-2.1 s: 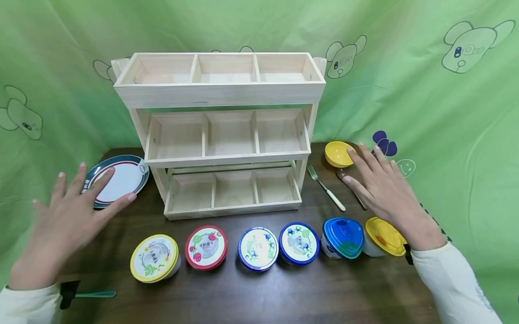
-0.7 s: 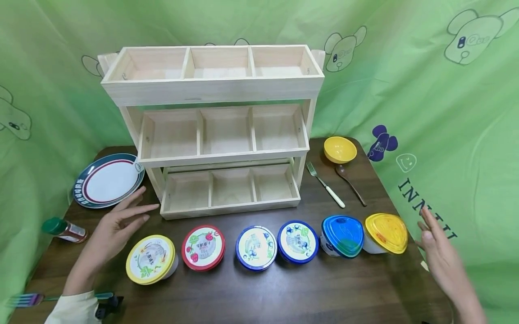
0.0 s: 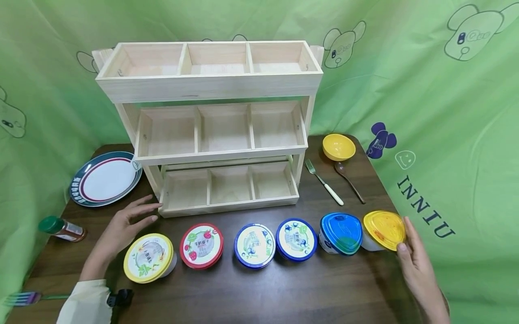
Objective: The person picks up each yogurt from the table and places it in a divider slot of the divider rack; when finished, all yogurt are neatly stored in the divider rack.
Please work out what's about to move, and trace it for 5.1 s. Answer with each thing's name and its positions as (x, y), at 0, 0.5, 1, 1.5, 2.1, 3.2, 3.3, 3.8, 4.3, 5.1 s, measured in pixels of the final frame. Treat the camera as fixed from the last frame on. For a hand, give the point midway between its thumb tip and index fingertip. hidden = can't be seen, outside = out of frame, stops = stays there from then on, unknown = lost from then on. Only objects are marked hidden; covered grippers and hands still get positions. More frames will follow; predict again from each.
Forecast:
yogurt cup with yellow triangular lid: (383, 231) (383, 231) (382, 231) (391, 225) (391, 209) (371, 173) (370, 170) (360, 149) (343, 134) (312, 122)
right hand: (410, 230) (398, 234) (397, 236) (409, 231) (410, 215) (390, 179) (387, 176) (378, 154) (360, 140) (328, 128)

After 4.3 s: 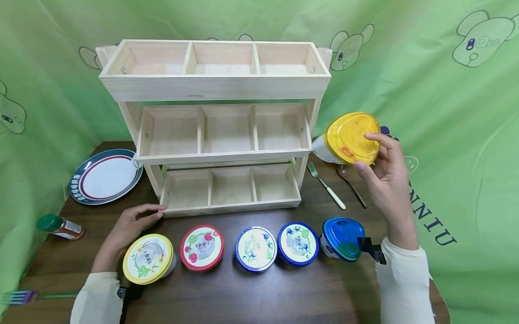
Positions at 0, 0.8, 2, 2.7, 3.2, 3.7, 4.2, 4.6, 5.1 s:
yogurt cup with yellow triangular lid: (349, 139) (318, 125) (290, 124) (285, 127) stops
right hand: (367, 145) (335, 132) (302, 131) (306, 122) (335, 120) (368, 130) (393, 163) (407, 189) (394, 220)

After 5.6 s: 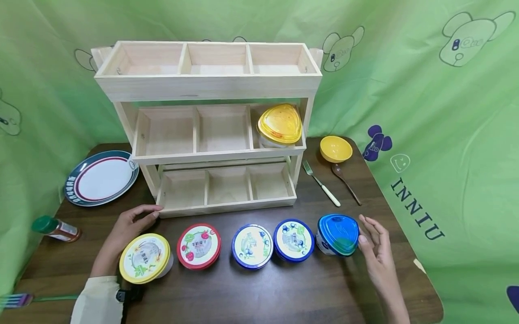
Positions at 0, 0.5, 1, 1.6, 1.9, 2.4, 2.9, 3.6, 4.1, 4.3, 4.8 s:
yogurt cup with blue triangular lid: (337, 235) (337, 235) (338, 236) (341, 233) (345, 226) (353, 217) (359, 202) (365, 191) (360, 171) (356, 166) (341, 152)
right hand: (369, 228) (357, 231) (354, 233) (361, 228) (366, 224) (375, 212) (383, 200) (392, 190) (388, 169) (385, 164) (370, 149)

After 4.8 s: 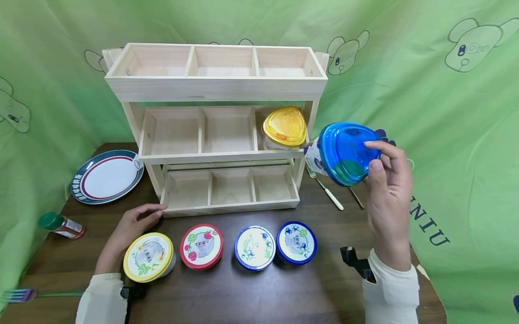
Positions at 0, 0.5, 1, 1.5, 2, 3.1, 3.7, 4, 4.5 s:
yogurt cup with blue triangular lid: (345, 154) (325, 145) (292, 134) (255, 132) (236, 128) (227, 130) stops
right hand: (375, 152) (356, 140) (321, 130) (275, 126) (253, 123) (236, 125) (236, 129) (249, 133) (322, 140)

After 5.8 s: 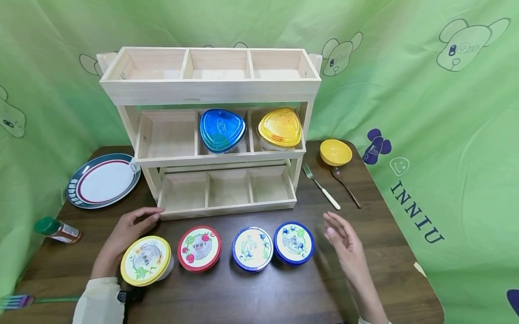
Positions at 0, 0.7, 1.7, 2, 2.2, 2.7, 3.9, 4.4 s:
blueberry yogurt cup with round blue-rimmed lid: (294, 243) (294, 244) (307, 237) (321, 226) (329, 218) (330, 200) (301, 146) (265, 135)
right hand: (334, 222) (309, 240) (320, 234) (338, 224) (348, 216) (352, 194) (321, 137) (285, 128)

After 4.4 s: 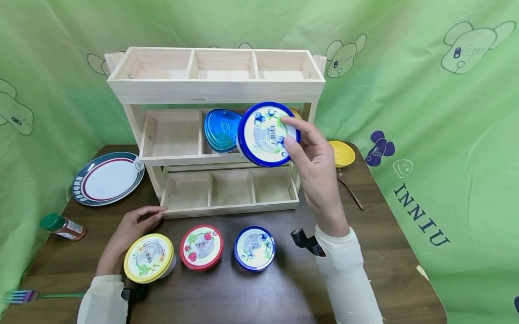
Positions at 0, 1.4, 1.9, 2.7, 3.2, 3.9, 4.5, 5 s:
blueberry yogurt cup with round blue-rimmed lid: (269, 134) (178, 124) (165, 128) (161, 134) stops
right hand: (288, 128) (194, 121) (179, 126) (174, 130) (172, 145) (260, 159) (295, 187) (292, 218)

